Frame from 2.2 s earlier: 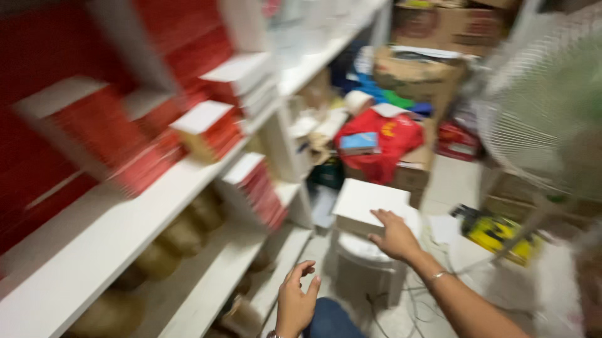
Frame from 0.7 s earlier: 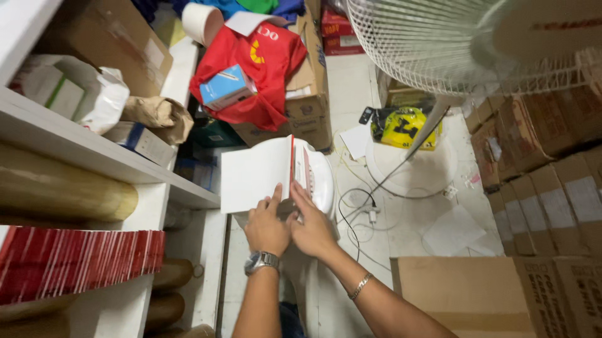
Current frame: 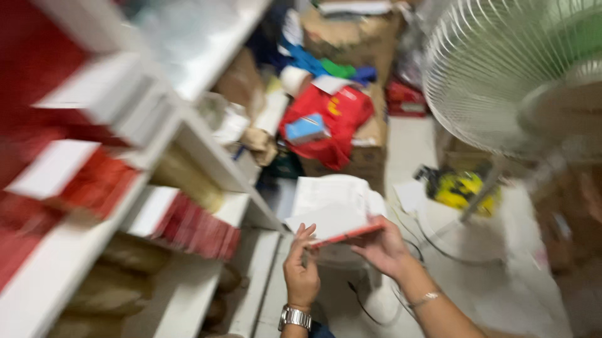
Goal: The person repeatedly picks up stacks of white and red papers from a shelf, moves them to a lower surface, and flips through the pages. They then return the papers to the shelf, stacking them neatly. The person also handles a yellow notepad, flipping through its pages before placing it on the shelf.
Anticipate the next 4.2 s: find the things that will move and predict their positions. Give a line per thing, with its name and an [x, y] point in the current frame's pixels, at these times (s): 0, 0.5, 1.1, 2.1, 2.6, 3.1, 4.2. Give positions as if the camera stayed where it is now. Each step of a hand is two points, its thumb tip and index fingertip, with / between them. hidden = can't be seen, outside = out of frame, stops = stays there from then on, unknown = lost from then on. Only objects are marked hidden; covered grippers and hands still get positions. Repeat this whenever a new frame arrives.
blank white pad with red binding: [337, 225] [230, 221] outside hidden hidden hidden hidden
left hand: [313, 246]/[322, 242] [221, 285]/[200, 270] outside unknown
right hand: [368, 220]/[360, 220] [260, 267]/[256, 199] unknown

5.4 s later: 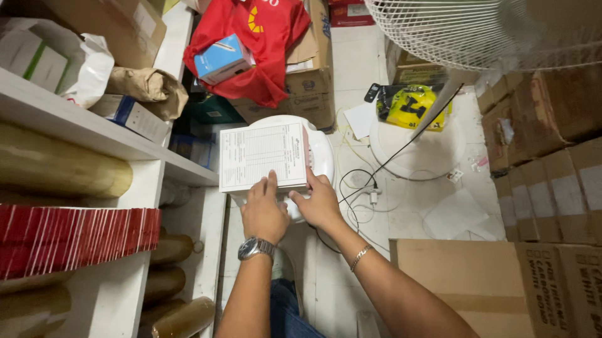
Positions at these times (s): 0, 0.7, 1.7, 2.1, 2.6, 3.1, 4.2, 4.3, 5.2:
white printed form pad with red binding: [263, 157] [266, 171] outside outside outside hidden hidden hidden hidden
left hand: [284, 205]/[273, 174] [270, 193]/[273, 182] outside outside/[126, 320] outside unknown
right hand: [291, 196]/[308, 168] [302, 183]/[299, 169] [151, 337]/[115, 261] [205, 283]/[191, 250] [237, 246]/[218, 236] outside unknown

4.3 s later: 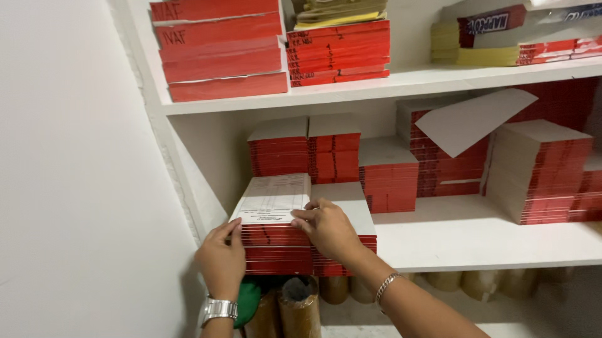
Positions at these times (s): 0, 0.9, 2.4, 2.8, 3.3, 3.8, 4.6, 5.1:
white printed form pad with red binding: [274, 199] [286, 213] stops
left hand: [238, 227]/[241, 221] [355, 247]/[352, 234] outside outside outside outside outside outside
right hand: [294, 220]/[296, 214] [441, 273]/[441, 249] outside outside outside outside outside outside

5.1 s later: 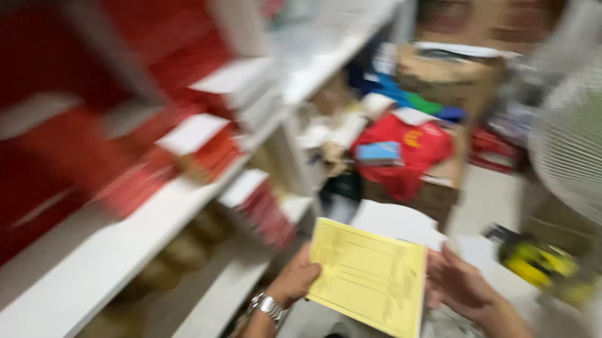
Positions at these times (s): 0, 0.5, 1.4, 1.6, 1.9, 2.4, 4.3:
yellow printed form pad: [367, 276] [241, 334] outside outside outside outside hidden
left hand: [320, 268]/[330, 247] outside unknown
right hand: [439, 245]/[398, 246] [284, 334]/[258, 296] outside outside outside outside [160, 203]/[170, 209]

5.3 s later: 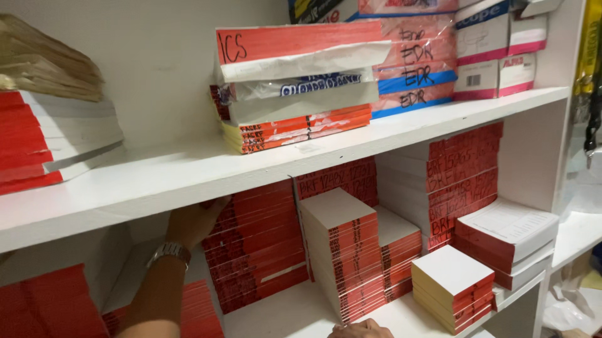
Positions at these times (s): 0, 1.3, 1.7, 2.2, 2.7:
left hand: [232, 194]/[208, 227] [386, 329]/[373, 289] outside outside outside
right hand: outside/[325, 336] outside outside outside outside

